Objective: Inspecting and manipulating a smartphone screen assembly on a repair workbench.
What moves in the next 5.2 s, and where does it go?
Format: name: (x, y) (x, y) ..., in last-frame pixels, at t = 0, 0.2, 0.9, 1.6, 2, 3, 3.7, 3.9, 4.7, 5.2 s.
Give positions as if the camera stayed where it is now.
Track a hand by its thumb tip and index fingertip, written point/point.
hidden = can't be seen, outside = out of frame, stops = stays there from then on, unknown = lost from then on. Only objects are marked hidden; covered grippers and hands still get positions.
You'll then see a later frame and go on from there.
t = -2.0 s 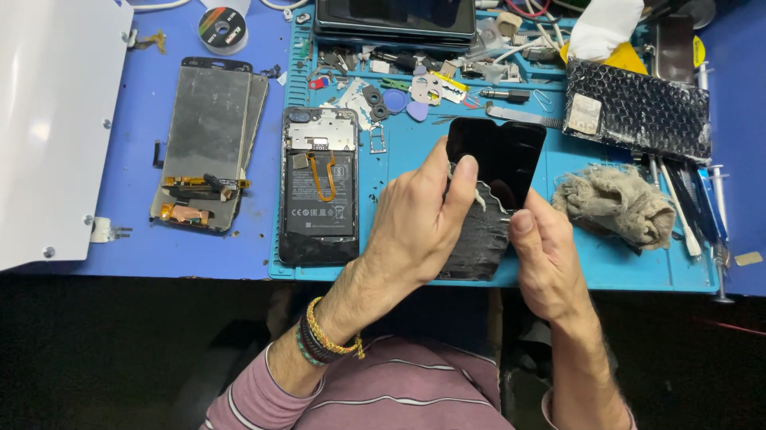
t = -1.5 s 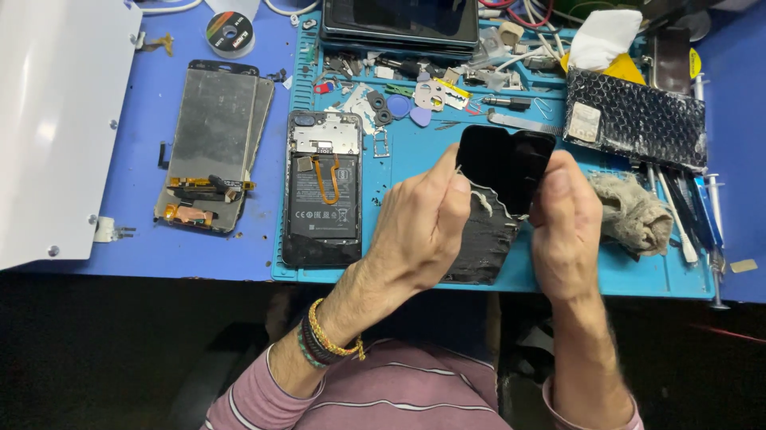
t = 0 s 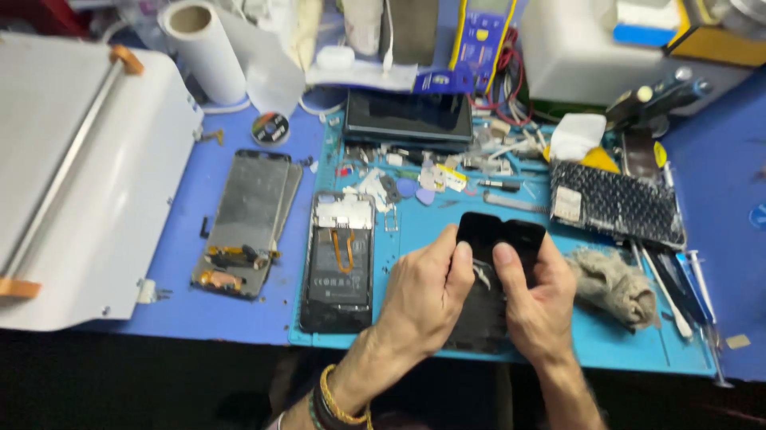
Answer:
black phone screen panel: (491, 278) (491, 290) (497, 279) (502, 273) (497, 261) (497, 274) stops
left hand: (468, 248)/(459, 256) (462, 261)/(463, 269) (463, 251)/(452, 266) (466, 245)/(458, 264) (458, 247)/(466, 255) (454, 246)/(469, 260) (438, 262)/(472, 261) (461, 251)/(474, 264) (456, 259)/(470, 274) (457, 264)/(461, 271)
right hand: (501, 249)/(499, 237) (500, 258)/(494, 244) (507, 247)/(500, 233) (512, 238)/(508, 232) (512, 226)/(508, 218) (512, 239)/(512, 227) (513, 241)/(512, 232) (513, 239)/(512, 228) (513, 242)/(514, 232) (510, 245)/(512, 234)

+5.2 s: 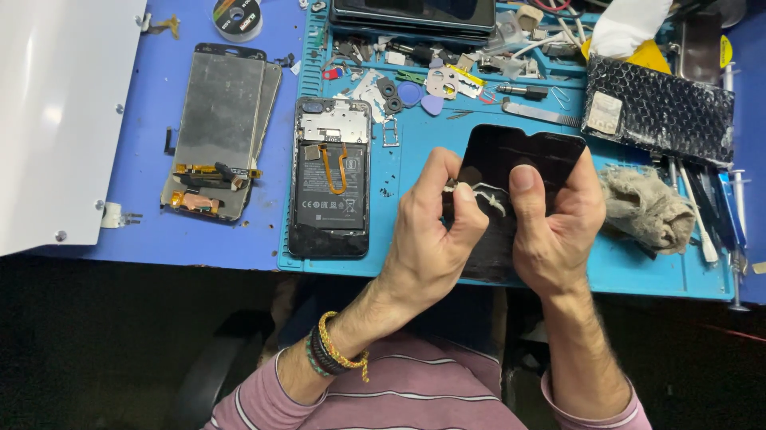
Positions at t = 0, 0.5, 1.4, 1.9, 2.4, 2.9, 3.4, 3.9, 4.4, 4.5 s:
left hand: (462, 188)/(467, 196) (477, 187)/(484, 200) (498, 186)/(495, 185) (495, 197)/(495, 179) (487, 192)/(488, 176) (511, 189)/(490, 174) (530, 190)/(509, 168) (497, 195)/(475, 184) (509, 193)/(498, 175) (506, 195)/(488, 183)
right hand: (527, 168)/(530, 155) (536, 169)/(536, 155) (544, 161)/(535, 150) (563, 166)/(543, 132) (554, 162)/(537, 125) (555, 161)/(527, 138) (566, 172)/(530, 145) (552, 165)/(550, 200) (538, 193)/(526, 195) (538, 192)/(527, 198)

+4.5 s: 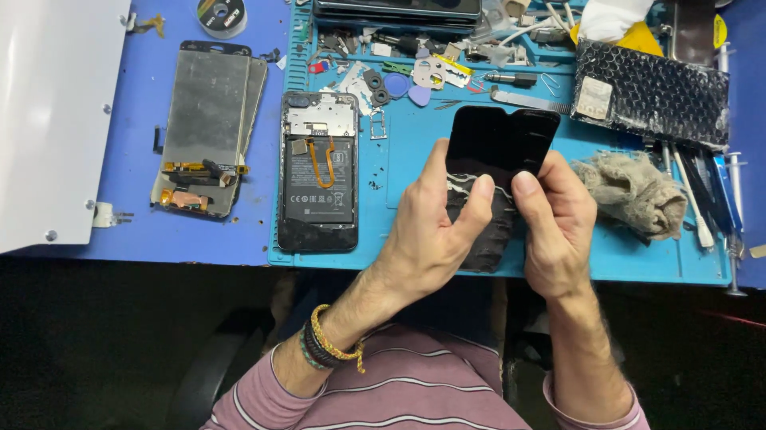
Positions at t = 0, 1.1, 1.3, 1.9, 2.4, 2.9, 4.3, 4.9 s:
black phone screen panel: (490, 186) (495, 190) (491, 190) (497, 186) (499, 188) (502, 180) (507, 176) (513, 173)
left hand: (489, 182)/(473, 172) (477, 187)/(467, 160) (498, 179)/(462, 177) (479, 188)/(449, 141) (486, 180)/(455, 198) (492, 173)/(480, 122) (479, 174)/(466, 157) (491, 166)/(464, 168)
right hand: (523, 178)/(514, 185) (532, 174)/(514, 181) (526, 183)/(517, 189) (535, 177)/(521, 184) (537, 178)/(524, 172) (538, 164)/(547, 153) (533, 163)/(545, 175) (539, 164)/(551, 172)

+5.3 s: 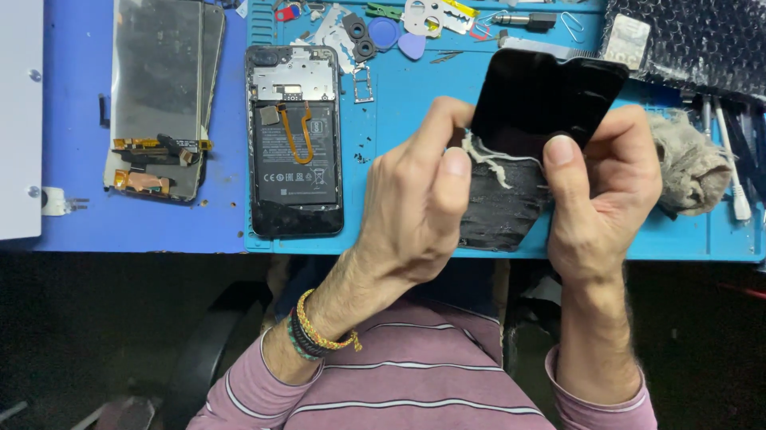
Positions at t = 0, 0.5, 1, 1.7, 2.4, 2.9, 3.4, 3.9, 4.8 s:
black phone screen panel: (527, 149) (516, 156) (518, 157) (518, 158) (514, 160) (520, 158) (518, 163) (526, 160) (518, 161)
left hand: (461, 155)/(475, 137) (474, 149)/(457, 159) (455, 165)/(462, 127) (436, 148)/(455, 140) (463, 152)/(452, 172) (417, 158)/(461, 162) (470, 164)/(450, 178) (460, 174)/(479, 157) (446, 165)/(460, 160)

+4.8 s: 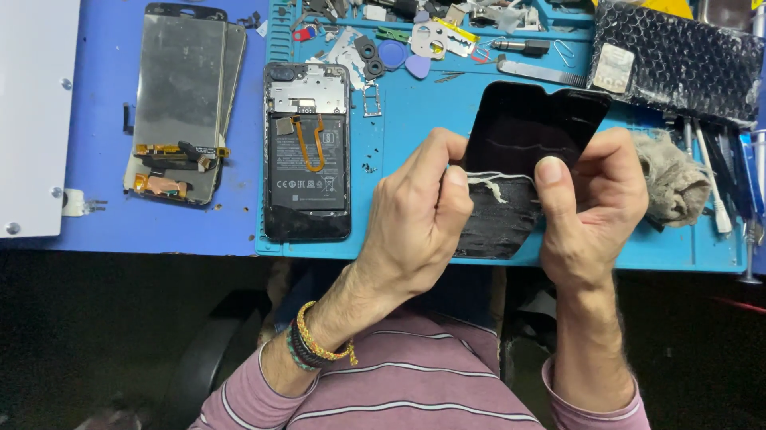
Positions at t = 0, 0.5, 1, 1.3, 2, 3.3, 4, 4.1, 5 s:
left hand: (455, 171)/(466, 167) (476, 168)/(457, 188) (454, 171)/(453, 179) (477, 163)/(464, 175) (431, 175)/(459, 189) (504, 161)/(497, 167) (514, 171)/(510, 141) (509, 174)/(488, 138) (486, 186)/(476, 160)
right hand: (551, 160)/(569, 167) (548, 158)/(563, 161) (547, 157)/(561, 163) (555, 156)/(571, 165) (574, 157)/(589, 172) (547, 162)/(558, 169) (551, 158)/(565, 169) (553, 156)/(567, 171) (542, 160)/(555, 167)

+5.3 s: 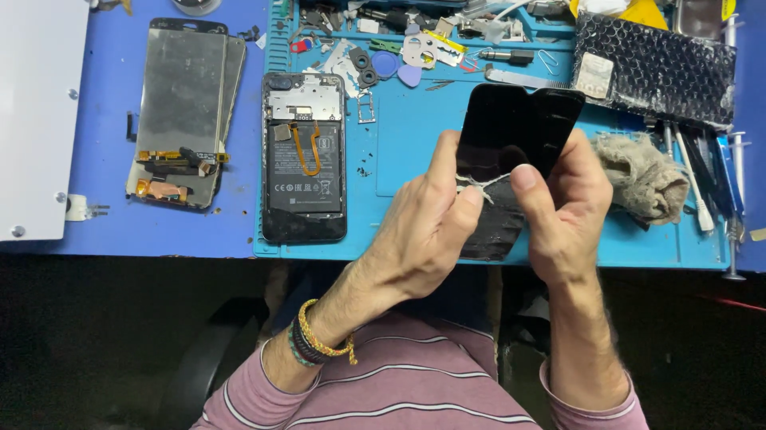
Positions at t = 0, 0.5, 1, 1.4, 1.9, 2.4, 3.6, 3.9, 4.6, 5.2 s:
left hand: (478, 187)/(474, 157) (464, 192)/(457, 129) (487, 200)/(478, 156) (492, 196)/(471, 148) (489, 188)/(475, 159) (491, 189)/(474, 160) (487, 174)/(474, 166) (484, 171)/(477, 156) (484, 175)/(456, 130) (485, 174)/(468, 161)
right hand: (523, 167)/(532, 164) (496, 169)/(502, 164) (530, 185)/(510, 146) (520, 180)/(510, 137) (520, 173)/(509, 132) (522, 165)/(505, 132) (539, 192)/(507, 139) (536, 177)/(513, 167) (527, 181)/(497, 173) (531, 181)/(543, 218)

